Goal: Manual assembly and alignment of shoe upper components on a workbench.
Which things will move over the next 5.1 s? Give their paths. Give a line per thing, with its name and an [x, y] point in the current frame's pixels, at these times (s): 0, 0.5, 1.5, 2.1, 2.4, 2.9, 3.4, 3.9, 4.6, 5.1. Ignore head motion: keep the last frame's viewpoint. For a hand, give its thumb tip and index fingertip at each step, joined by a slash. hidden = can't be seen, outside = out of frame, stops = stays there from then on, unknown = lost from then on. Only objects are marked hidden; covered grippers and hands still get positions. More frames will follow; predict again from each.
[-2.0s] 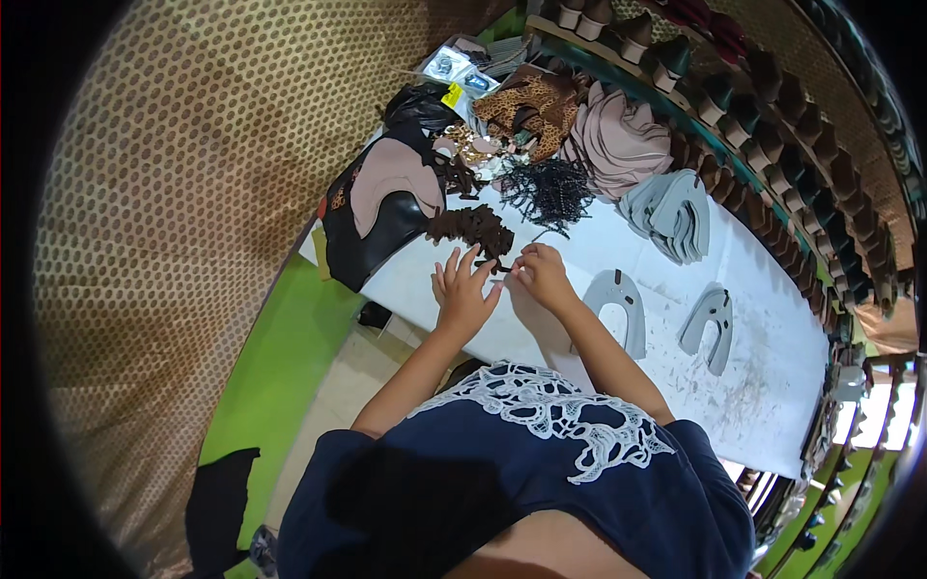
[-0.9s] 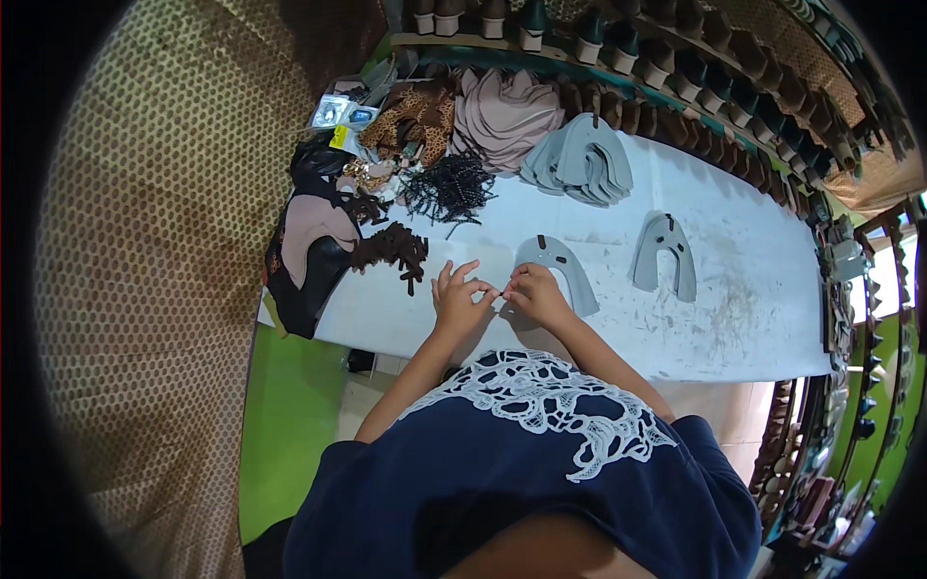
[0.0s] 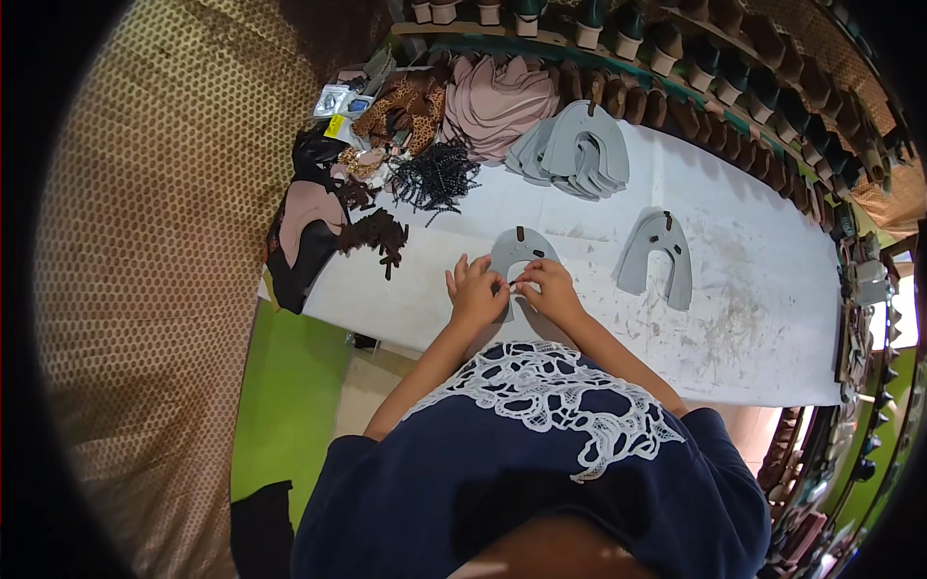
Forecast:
small dark brown strip: [513, 282] [511, 272] [507, 253] [510, 254] hidden hidden hidden hidden [515, 253] [520, 260]
left hand: [506, 290]/[501, 287] [501, 261]/[496, 261] [505, 257]/[502, 255] [504, 272]/[508, 259] [502, 275]/[508, 256] [505, 275]/[510, 256] [505, 273]/[510, 254] [509, 271]/[512, 252] [507, 274]/[510, 256] [503, 279]/[506, 252]
right hand: [520, 289]/[520, 284] [542, 274]/[541, 264] [544, 274]/[544, 256] [523, 241]/[524, 226] [518, 244]/[518, 232] [517, 243]/[520, 232] [513, 247]/[518, 238] [509, 242]/[520, 240] [513, 239]/[522, 242] [514, 247]/[525, 245]

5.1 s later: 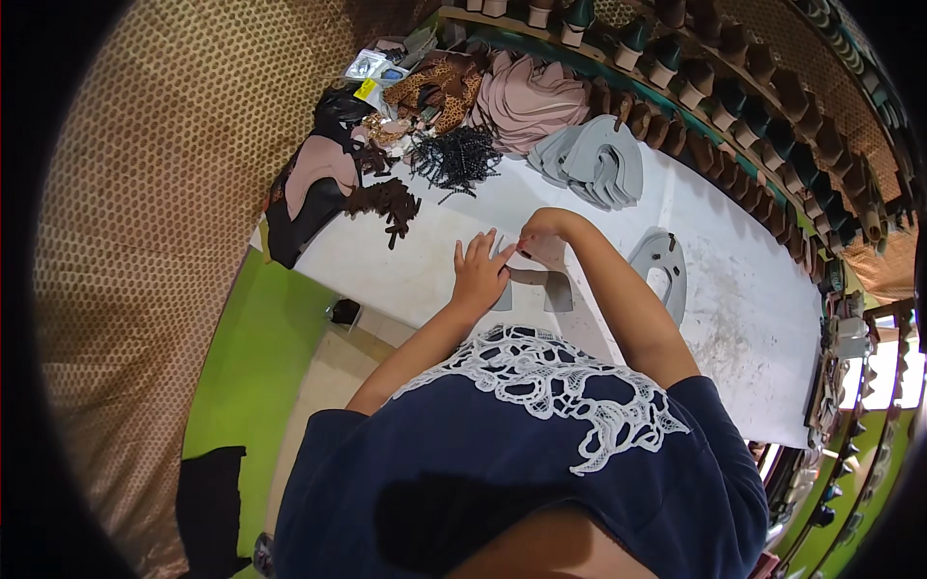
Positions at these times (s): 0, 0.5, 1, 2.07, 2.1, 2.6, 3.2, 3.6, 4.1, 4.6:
right hand: [520, 242]/[529, 242] [524, 247]/[520, 237] [528, 244]/[523, 242] [510, 242]/[532, 245] [512, 243]/[533, 243] [543, 232]/[547, 224] [555, 270]/[555, 258] [552, 271]/[552, 259] [547, 272]/[547, 253] [558, 265]/[564, 249]

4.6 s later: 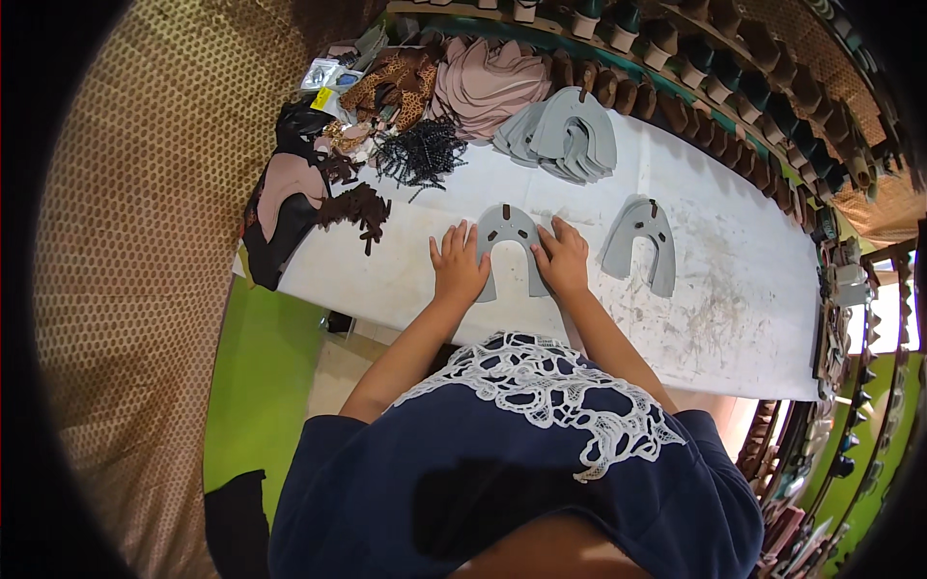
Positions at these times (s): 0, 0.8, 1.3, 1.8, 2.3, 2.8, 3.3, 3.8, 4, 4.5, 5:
gray U-shaped shoe upper: [507, 226] [508, 225] [511, 225] [535, 234] [651, 244] [647, 222] stops
small dark brown strip: [492, 234] [492, 234] [492, 234] [519, 244] [638, 250] [637, 225] stops
left hand: [484, 256]/[473, 228] [476, 251]/[468, 249] [481, 257]/[474, 254] [508, 268]/[498, 267] [616, 262]/[604, 262] [606, 231]/[598, 229] [622, 261]/[622, 225] unknown
right hand: [538, 247]/[542, 229] [544, 245]/[548, 240] [545, 246]/[550, 243] [566, 267]/[570, 265] [660, 275]/[659, 276] [660, 249]/[662, 250] [629, 260]/[642, 236] [632, 258]/[644, 235] [633, 259]/[644, 237] [522, 285]/[521, 257] [513, 272]/[515, 244]

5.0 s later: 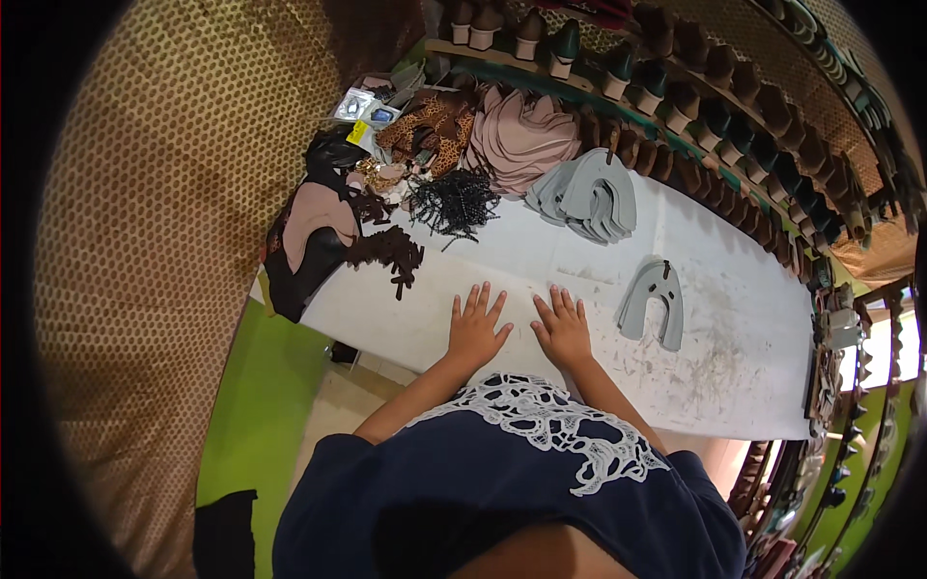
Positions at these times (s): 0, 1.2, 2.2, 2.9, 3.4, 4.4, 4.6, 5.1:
gray U-shaped shoe upper: [605, 168] [607, 168] [541, 247] [520, 276] stops
small dark brown strip: hidden hidden hidden hidden hidden [394, 271] [427, 272] [487, 304]
left hand: [509, 326]/[503, 293] [556, 235]/[562, 214] [477, 287]/[477, 282] [516, 311]/[507, 277] unknown
right hand: [536, 324]/[539, 297] [619, 241]/[627, 224] [561, 303]/[564, 295] [519, 311]/[531, 280] [530, 333]/[541, 305] [467, 288]/[463, 279] [447, 289]/[444, 266] [490, 308]/[496, 303]

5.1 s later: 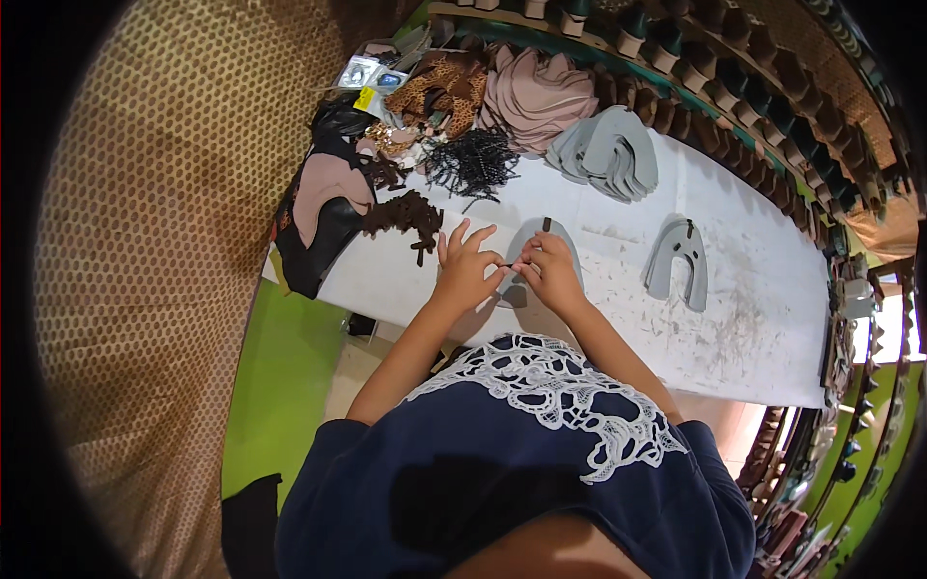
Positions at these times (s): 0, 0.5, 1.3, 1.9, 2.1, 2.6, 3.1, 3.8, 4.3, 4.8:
gray U-shaped shoe upper: [545, 232] [545, 232] [543, 236] [549, 234] [552, 234] [558, 250] [557, 248] [555, 240] [554, 237] [547, 237]
small dark brown strip: [511, 266] [542, 279] [555, 245] [549, 243] [552, 243] [570, 264] [569, 257] stops
left hand: [503, 274]/[498, 272] [532, 284]/[529, 281] [535, 248]/[527, 220] [542, 251]/[533, 239] [544, 248]/[533, 237] [555, 272]/[549, 256] [545, 246]/[544, 243] [539, 242]/[539, 243] [532, 237]/[531, 237] [536, 229]/[527, 229]
right hand: [514, 270]/[520, 265] [547, 284]/[550, 281] [557, 252]/[561, 247] [555, 262]/[556, 251] [551, 262]/[552, 247] [563, 280]/[567, 267] [562, 279]/[565, 263] [562, 279]/[562, 258] [557, 276]/[555, 253] [574, 265]/[574, 253]

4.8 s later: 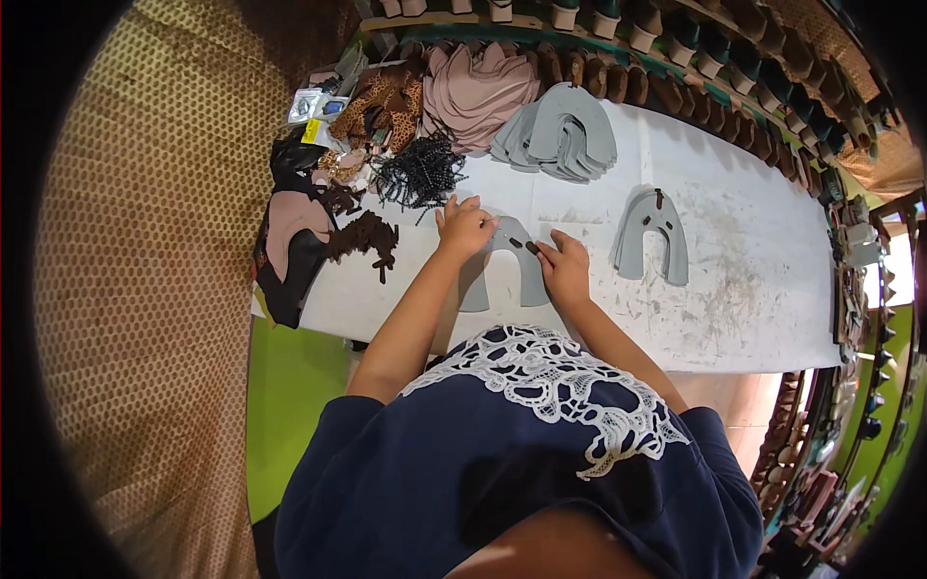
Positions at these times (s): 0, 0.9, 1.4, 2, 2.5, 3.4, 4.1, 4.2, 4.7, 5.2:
small dark brown strip: [527, 246] [521, 237] [509, 230] [508, 241] stops
left hand: [497, 226]/[490, 226] [503, 220]/[501, 214] [507, 234]/[504, 230] [492, 232]/[491, 220] [492, 227]/[494, 221] [497, 236]/[500, 227] [499, 249]/[501, 231] [500, 252]/[501, 229] [484, 265]/[467, 237] [476, 265]/[466, 243]
right hand: [540, 256]/[539, 244] [537, 241]/[542, 239] [518, 233]/[523, 226] [507, 218]/[505, 215] [506, 221]/[507, 217] [507, 220]/[511, 213] [520, 225]/[512, 214] [526, 221]/[516, 210] [517, 230]/[507, 214] [525, 251]/[524, 229]

